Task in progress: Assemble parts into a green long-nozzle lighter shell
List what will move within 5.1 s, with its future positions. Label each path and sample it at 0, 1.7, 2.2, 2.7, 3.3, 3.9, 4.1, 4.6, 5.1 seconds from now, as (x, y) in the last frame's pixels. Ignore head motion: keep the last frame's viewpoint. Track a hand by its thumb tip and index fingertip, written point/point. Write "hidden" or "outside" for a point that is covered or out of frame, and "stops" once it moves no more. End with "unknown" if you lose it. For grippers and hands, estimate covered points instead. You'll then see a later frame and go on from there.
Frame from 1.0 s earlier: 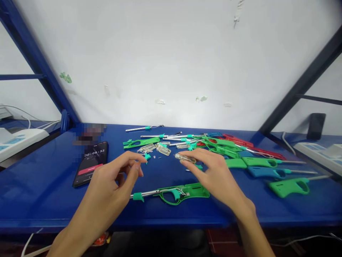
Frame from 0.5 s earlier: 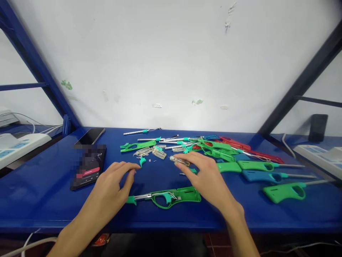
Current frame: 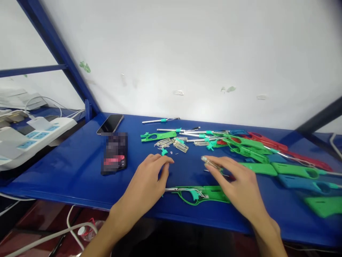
clear lighter fuel tank: (212, 163) (211, 163) (215, 161) (215, 162) (189, 171) (197, 173) (195, 177) (189, 180) (186, 180)
right hand: (210, 166)/(205, 161) (210, 165)/(207, 160) (216, 164)/(210, 159) (215, 162)/(208, 158) (188, 172)/(182, 167) (195, 176)/(187, 170) (193, 179)/(185, 172) (191, 182)/(181, 176) (192, 180)/(182, 175)

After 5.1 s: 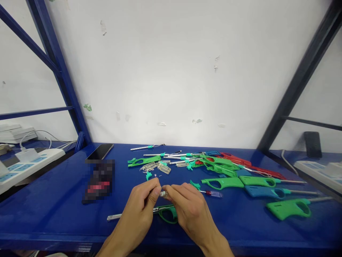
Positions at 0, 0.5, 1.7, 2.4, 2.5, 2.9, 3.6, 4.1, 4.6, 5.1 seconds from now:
clear lighter fuel tank: (165, 193) (164, 195) (196, 196) (191, 202) (192, 201) (191, 199) (188, 195) stops
open green lighter shell with long nozzle: (168, 213) (168, 213) (168, 213) (175, 212) (176, 212) (177, 211) stops
left hand: (167, 186)/(159, 198) (167, 187)/(155, 203) (169, 200)/(169, 200) (169, 209)/(168, 208) (169, 208)/(168, 207) (171, 203)/(172, 195) (176, 199)/(174, 197) stops
right hand: (170, 194)/(161, 191) (172, 194)/(161, 187) (184, 201)/(184, 201) (180, 202)/(183, 206) (180, 202)/(183, 205) (182, 196)/(179, 200) (182, 198)/(183, 198) stops

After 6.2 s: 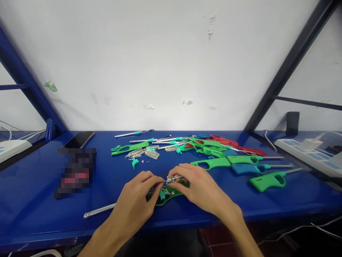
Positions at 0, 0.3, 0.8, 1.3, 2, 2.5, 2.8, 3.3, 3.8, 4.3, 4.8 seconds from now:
right hand: (170, 183)/(170, 181) (170, 185)/(168, 181) (168, 184)/(164, 180) (167, 183)/(163, 181) (167, 183)/(164, 180) (166, 182)/(162, 181) (168, 182)/(165, 180) (166, 182)/(163, 180) (168, 179)/(167, 177) stops

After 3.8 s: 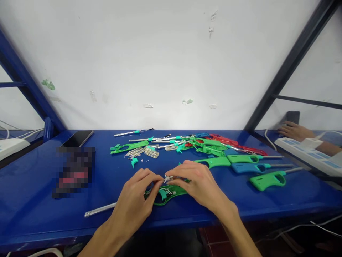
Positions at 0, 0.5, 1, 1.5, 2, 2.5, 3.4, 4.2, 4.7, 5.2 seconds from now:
clear lighter fuel tank: (172, 178) (170, 180) (171, 178) (170, 179) (172, 178) (173, 177) (182, 183) (184, 188) stops
left hand: (162, 182)/(161, 180) (162, 183)/(161, 180) (162, 183)/(161, 181) (163, 182)/(161, 182) (164, 183)/(162, 181) (162, 182)/(161, 178) (154, 191)/(154, 190) (152, 188)/(158, 191) (152, 190)/(158, 193) (152, 189)/(159, 195)
right hand: (167, 178)/(166, 177) (165, 181)/(165, 179) (167, 180)/(166, 177) (165, 182)/(163, 179) (167, 181)/(165, 178) (166, 183)/(165, 177) (175, 186)/(173, 185) (182, 192)/(173, 188) (183, 192)/(176, 193) (178, 193)/(172, 194)

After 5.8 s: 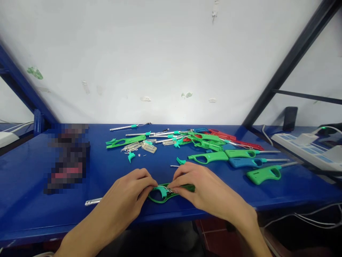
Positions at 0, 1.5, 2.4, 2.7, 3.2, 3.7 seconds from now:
left hand: (150, 184)/(157, 187) (158, 194)/(159, 196) stops
right hand: (172, 191)/(167, 196) (176, 198)/(171, 196) (177, 191)/(170, 195) stops

